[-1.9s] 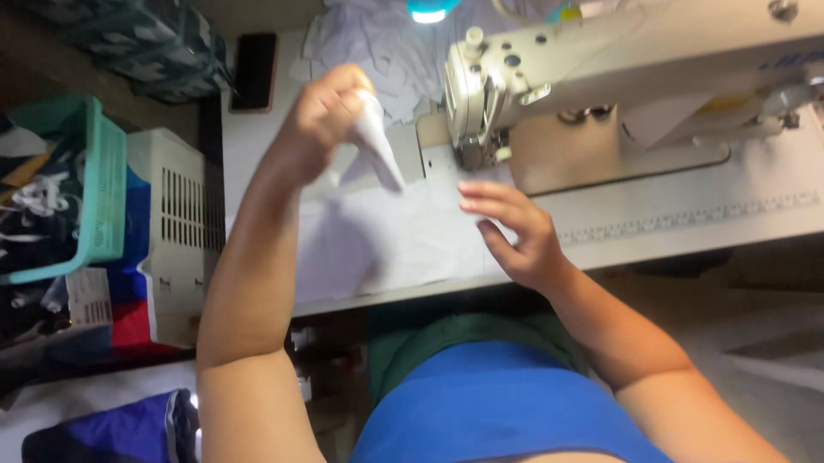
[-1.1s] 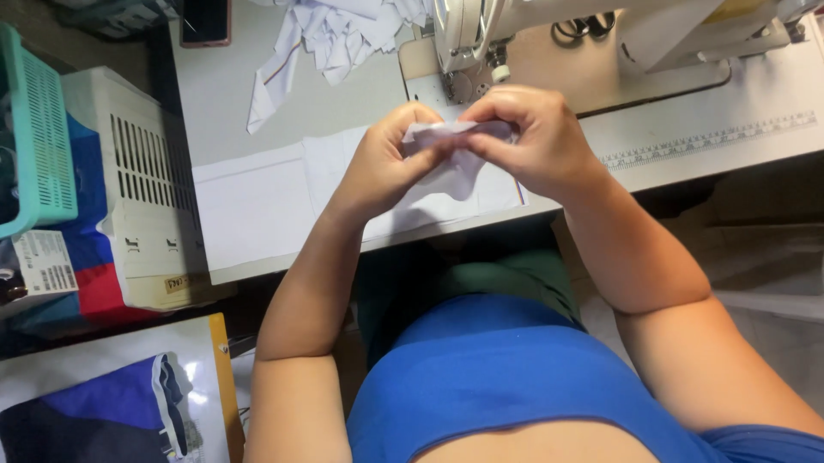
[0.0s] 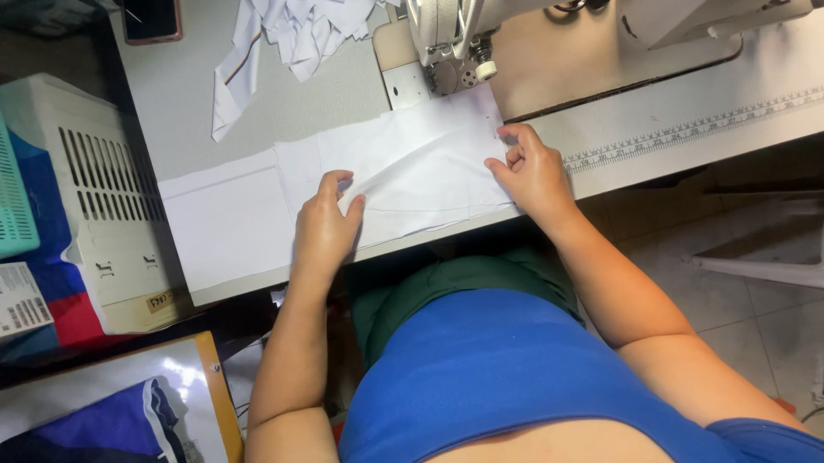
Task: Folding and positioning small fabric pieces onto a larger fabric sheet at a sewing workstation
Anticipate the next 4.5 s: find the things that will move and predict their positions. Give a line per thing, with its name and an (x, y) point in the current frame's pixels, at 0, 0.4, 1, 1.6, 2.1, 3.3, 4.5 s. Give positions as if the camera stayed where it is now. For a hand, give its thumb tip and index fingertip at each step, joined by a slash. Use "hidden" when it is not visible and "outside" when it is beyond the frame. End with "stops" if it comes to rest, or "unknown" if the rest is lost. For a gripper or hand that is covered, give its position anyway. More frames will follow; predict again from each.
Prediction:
large white fabric sheet with stripe: (286, 206) (286, 206) (286, 206) (286, 206) (308, 201) (389, 175) (401, 170)
left hand: (361, 200)/(349, 176) (354, 200)/(338, 172) (391, 204)/(373, 161) (222, 214)/(179, 201) (187, 244)/(211, 259) (360, 203)/(345, 169) (363, 211)/(327, 167)
right hand: (493, 164)/(503, 133) (495, 167)/(506, 128) (466, 185)/(464, 141) (482, 208)/(486, 134) (501, 179)/(496, 134) (477, 150)/(472, 119) (524, 173)/(528, 183)

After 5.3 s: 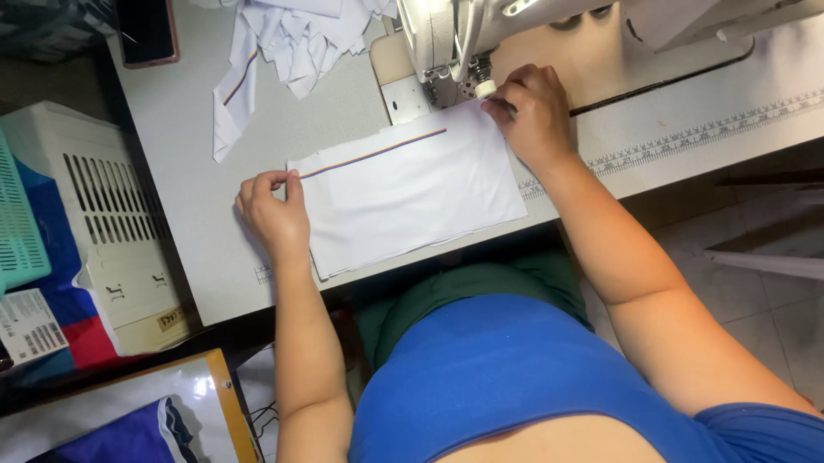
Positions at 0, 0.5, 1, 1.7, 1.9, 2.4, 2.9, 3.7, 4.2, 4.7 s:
large white fabric sheet with stripe: (406, 190) (397, 190) (369, 184) (362, 187) (363, 187) (363, 189) (369, 187) stops
left hand: (291, 175)/(288, 180) (281, 182)/(274, 184) (260, 175)/(232, 164) (449, 158)/(450, 143) (451, 144)/(447, 140) (451, 137)/(447, 138) (412, 165)/(409, 138) (257, 177)/(247, 179) (308, 189)/(291, 158) (309, 201)/(285, 166)
right hand: (484, 105)/(496, 99) (477, 106)/(497, 107) (462, 109)/(486, 97) (477, 194)/(483, 191) (477, 194)/(484, 193) (479, 194)/(488, 195) (478, 171)/(479, 161) (462, 137)/(458, 113) stops

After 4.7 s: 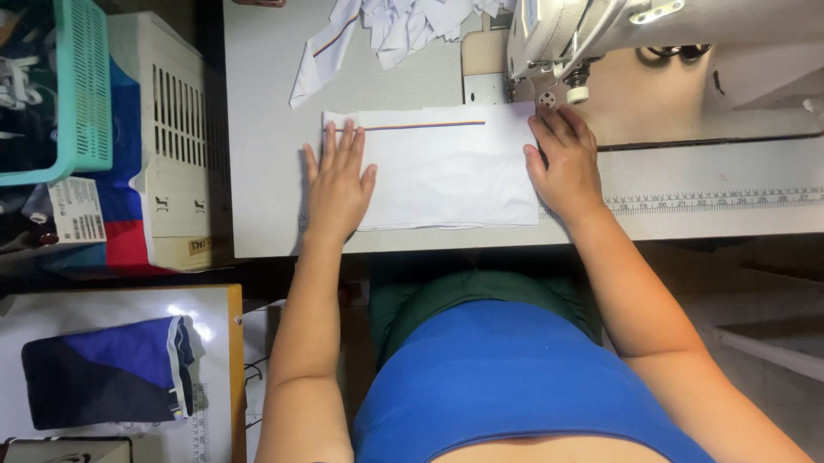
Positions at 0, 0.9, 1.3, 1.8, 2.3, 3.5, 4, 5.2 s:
large white fabric sheet with stripe: (431, 167) (432, 164) (344, 161) (310, 168) (307, 163) (390, 152) (391, 147) (439, 165)
left hand: (371, 163)/(357, 125) (506, 140)/(502, 136) (90, 121)/(113, 70) (61, 133)/(79, 89) (173, 115)/(197, 82) (490, 206)/(478, 199) (437, 199)/(425, 187) (410, 191)/(416, 174)
right hand: (528, 144)/(532, 118) (564, 126)/(556, 107) (516, 143)/(502, 127) (370, 210)/(348, 158) (399, 139)/(367, 121) (390, 98)/(366, 109) (417, 96)/(392, 108) (544, 154)/(550, 117)

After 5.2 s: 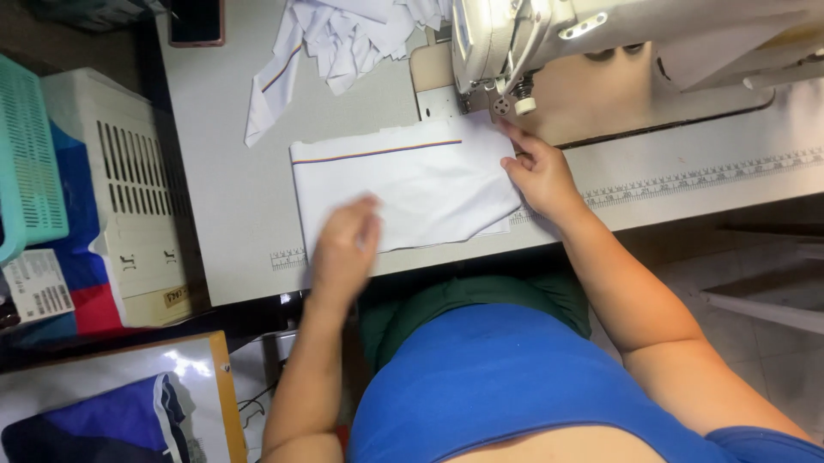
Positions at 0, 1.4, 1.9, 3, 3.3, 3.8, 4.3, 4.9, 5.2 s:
large white fabric sheet with stripe: (406, 186) (394, 185) (392, 183) (380, 193) (383, 191) (391, 183) stops
left hand: (378, 222)/(381, 204) (298, 183)/(293, 152) (369, 151)/(367, 129) (484, 113)/(480, 108) (488, 112)/(482, 106) (356, 172)/(351, 151) (263, 188)/(246, 172) (264, 179)/(248, 164) (281, 161)/(267, 159)
right hand: (507, 161)/(508, 125) (494, 213)/(497, 156) (502, 205)/(499, 183) (499, 220)/(505, 218) (501, 220)/(505, 219) (584, 187)/(587, 180) (564, 142)/(559, 137) (605, 132)/(599, 126) (493, 110)/(498, 112)

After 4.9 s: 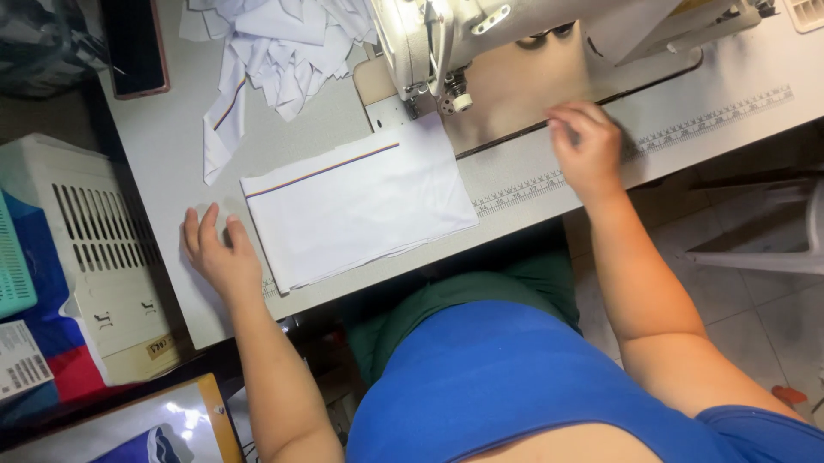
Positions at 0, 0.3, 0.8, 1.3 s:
left hand: (232, 219)/(215, 206) (247, 199)/(233, 199) (248, 201)/(244, 206) (239, 199)/(234, 204)
right hand: (552, 121)/(545, 116) (442, 117)/(448, 118) (431, 111)/(432, 108) (438, 117)/(448, 101)

